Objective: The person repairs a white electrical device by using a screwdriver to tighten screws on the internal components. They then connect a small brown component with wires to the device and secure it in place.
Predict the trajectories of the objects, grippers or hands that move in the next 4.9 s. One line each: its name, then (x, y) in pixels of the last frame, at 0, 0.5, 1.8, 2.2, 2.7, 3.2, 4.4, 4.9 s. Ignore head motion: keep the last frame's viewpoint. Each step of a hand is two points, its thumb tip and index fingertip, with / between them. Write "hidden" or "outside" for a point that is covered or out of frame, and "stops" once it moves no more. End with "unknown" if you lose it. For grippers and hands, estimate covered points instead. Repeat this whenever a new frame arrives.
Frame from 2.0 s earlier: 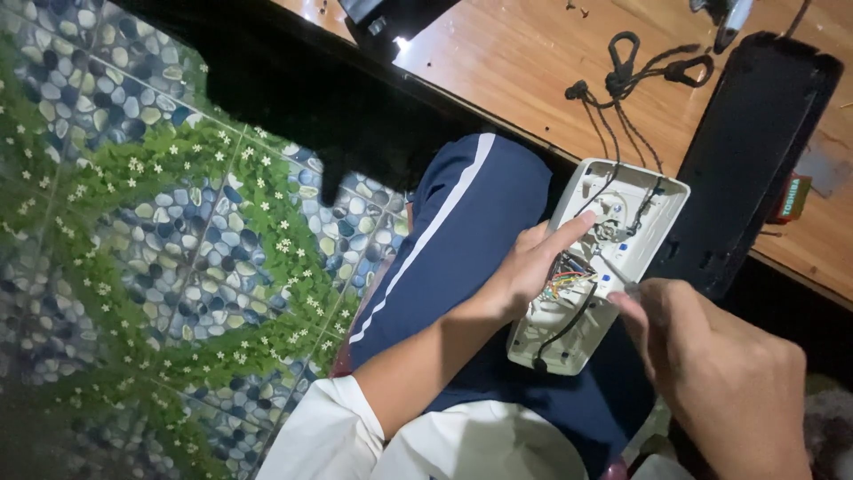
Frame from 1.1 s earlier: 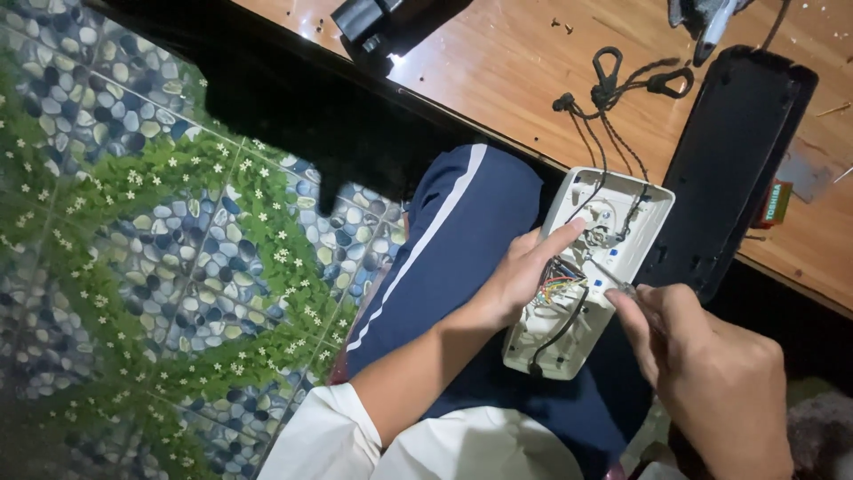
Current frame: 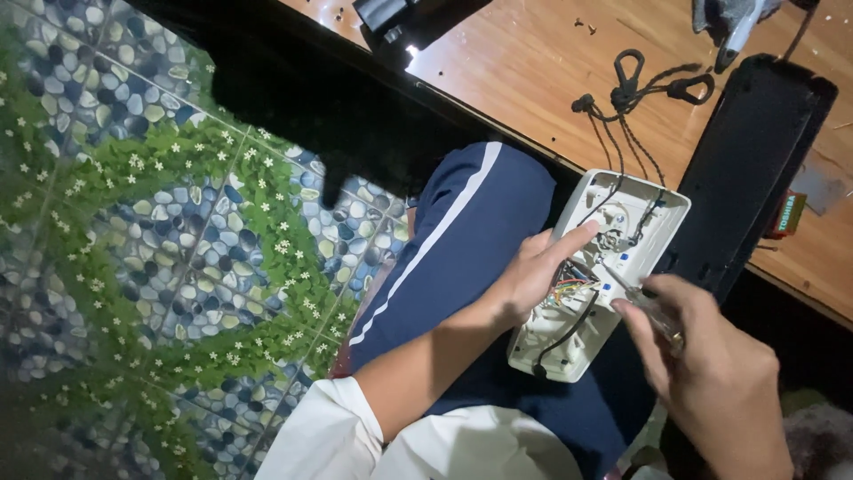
left hand: (592, 228)/(590, 232) (594, 228)/(596, 238) (591, 227)/(607, 239) (591, 228)/(593, 223) (589, 227)/(592, 226) (592, 226)/(593, 233) (593, 227)/(600, 244) (593, 227)/(605, 241)
right hand: (622, 319)/(654, 283) (625, 311)/(669, 305) (632, 326)/(661, 301) (631, 315)/(677, 312) (637, 307)/(668, 293) (627, 301)/(644, 290) (621, 295)/(647, 293) (623, 283)/(647, 281)

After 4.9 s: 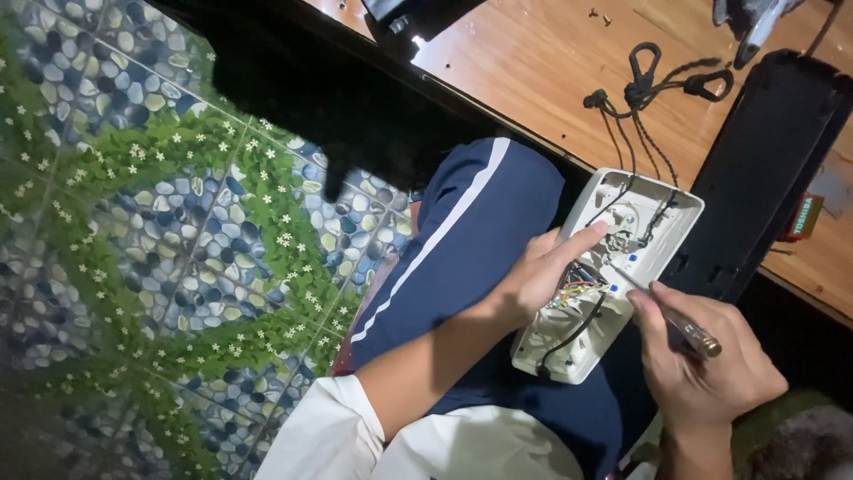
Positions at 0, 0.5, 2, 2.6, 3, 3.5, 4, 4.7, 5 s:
screwdriver with metal cap: (664, 308) (661, 315) (671, 298) (660, 295) (651, 293) (646, 295) (636, 300) (635, 320) (634, 318)
small brown wired component: (581, 272) (581, 272) (644, 257) (625, 250) (618, 250) (614, 251) (613, 255) stops
left hand: (602, 228)/(613, 242) (602, 225)/(604, 239) (610, 234)/(630, 249) (605, 230)/(631, 240) (606, 230)/(629, 244) (606, 233)/(636, 243) (601, 234)/(622, 253) (604, 227)/(591, 229) (605, 231)/(624, 250)
right hand: (632, 286)/(656, 285) (636, 304)/(653, 298) (643, 273)/(650, 272) (638, 268)/(646, 254) (631, 268)/(642, 245) (633, 279)/(637, 248) (609, 270)/(631, 258) (609, 279)/(629, 272) (614, 279)/(631, 272)

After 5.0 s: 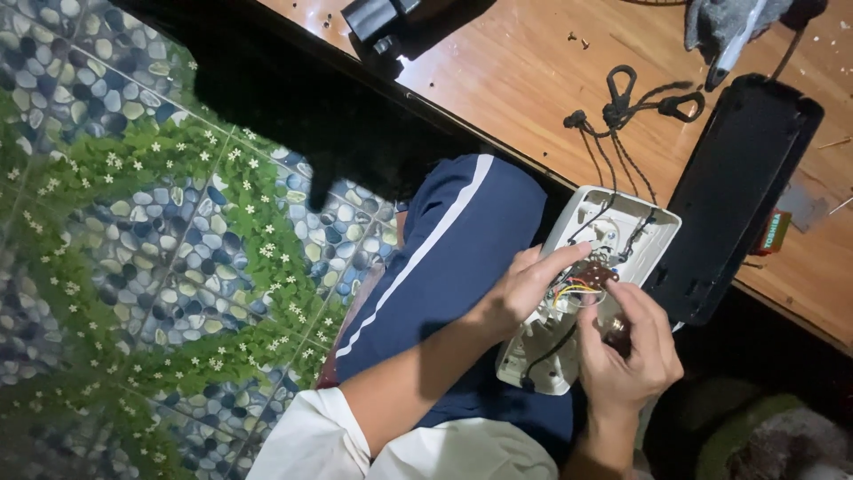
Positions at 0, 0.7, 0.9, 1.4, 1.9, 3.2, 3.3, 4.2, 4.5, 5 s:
screwdriver with metal cap: (616, 331) (628, 302) (629, 301) (628, 302) (628, 311) (638, 306) (638, 306) (628, 295) (622, 292) (621, 294)
small brown wired component: (594, 273) (597, 260) (598, 258) (598, 257) (599, 259) (598, 257) (598, 257) (595, 254) stops
left hand: (587, 246)/(605, 264) (554, 262)/(591, 250) (558, 268)/(586, 242) (587, 239)/(562, 282) (534, 258)/(568, 251) (543, 215)/(569, 219) (543, 214)/(578, 229) (548, 220)/(594, 241) stops
right hand: (596, 292)/(612, 285) (604, 278)/(615, 258) (606, 278)/(616, 261) (599, 274)/(613, 266) (594, 277)/(613, 272) (606, 284)/(621, 263) (602, 280)/(620, 261) (587, 268)/(617, 251) (576, 275)/(614, 250) (579, 273)/(617, 251)

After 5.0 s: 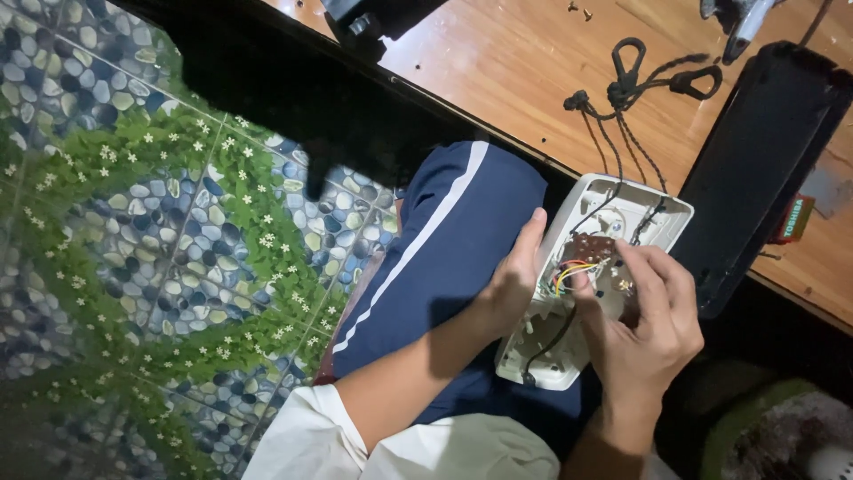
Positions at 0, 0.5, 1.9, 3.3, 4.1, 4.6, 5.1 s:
screwdriver with metal cap: (625, 291) (622, 287) (645, 291) (642, 296) (644, 287) stops
left hand: (544, 213)/(599, 230) (544, 211)/(597, 233) (544, 217)/(551, 206) (535, 207)/(569, 210) (551, 215)/(559, 233) (580, 250)/(574, 249) (582, 250)/(555, 255)
right hand: (580, 269)/(622, 245) (572, 275)/(616, 242) (602, 271)/(627, 238) (607, 272)/(629, 243) (595, 271)/(620, 231) (597, 273)/(615, 238) (584, 278)/(612, 248)

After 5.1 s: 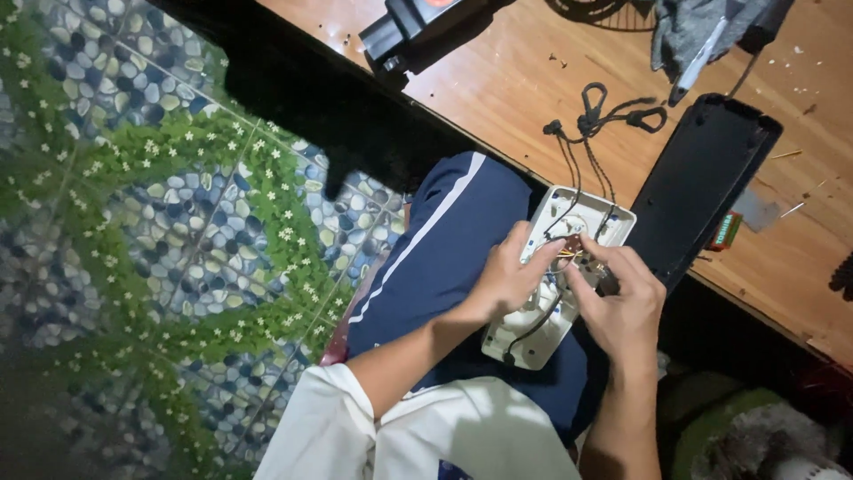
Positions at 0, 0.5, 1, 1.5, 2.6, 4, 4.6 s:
screwdriver with metal cap: (602, 273) (598, 275) (600, 276) (629, 270) (572, 43) (604, 257) (602, 255)
right hand: (557, 265)/(579, 241) (557, 266)/(577, 243) (560, 269)/(578, 244) (583, 273)/(607, 234) (561, 55)/(585, 72) (585, 246)/(577, 243) (578, 246)/(578, 243)

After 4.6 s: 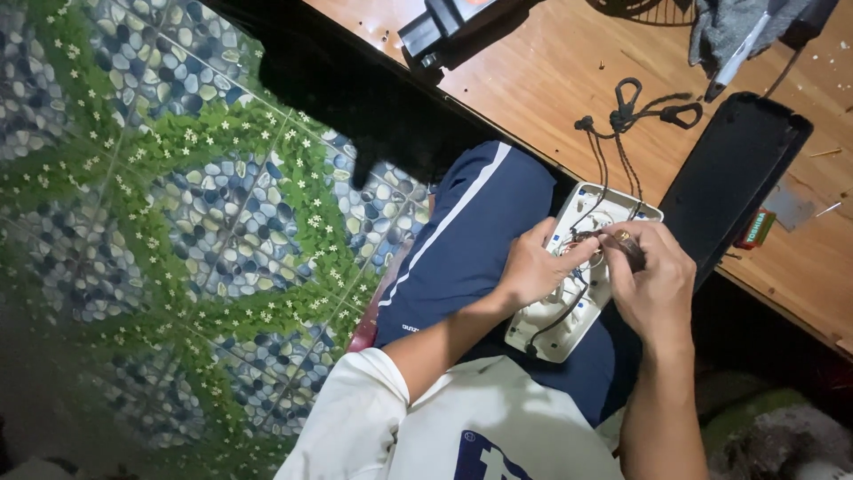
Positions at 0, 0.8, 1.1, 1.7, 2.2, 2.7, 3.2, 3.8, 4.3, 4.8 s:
white plastic device housing: (584, 272) (583, 271) (583, 270) (579, 270) (579, 270) (576, 268) (577, 271) (569, 276) (559, 242) (575, 264)
screwdriver with metal cap: (629, 248) (638, 245) (638, 244) (629, 253) (614, 259) (623, 257) (619, 257) (612, 251) (594, 233) (600, 236)
small brown wired component: (588, 241) (586, 242) (586, 242) (587, 241) (588, 240) (584, 241) (588, 243) (588, 242) (566, 219) hidden
left hand: (595, 242)/(560, 252) (593, 243)/(563, 249) (597, 255)/(559, 252) (579, 235)/(568, 239) (578, 233)/(559, 247) (578, 236)/(546, 250) (582, 239)/(555, 249) (577, 235)/(559, 244) (561, 218)/(530, 204) (577, 231)/(577, 223)
right hand: (605, 238)/(605, 235) (602, 232)/(616, 241) (600, 231)/(612, 236) (596, 234)/(607, 230) (617, 252)/(603, 234) (606, 238)/(613, 251) (612, 246)/(603, 232) (600, 244)/(596, 231) (598, 241)/(594, 241) (600, 241)/(595, 234)

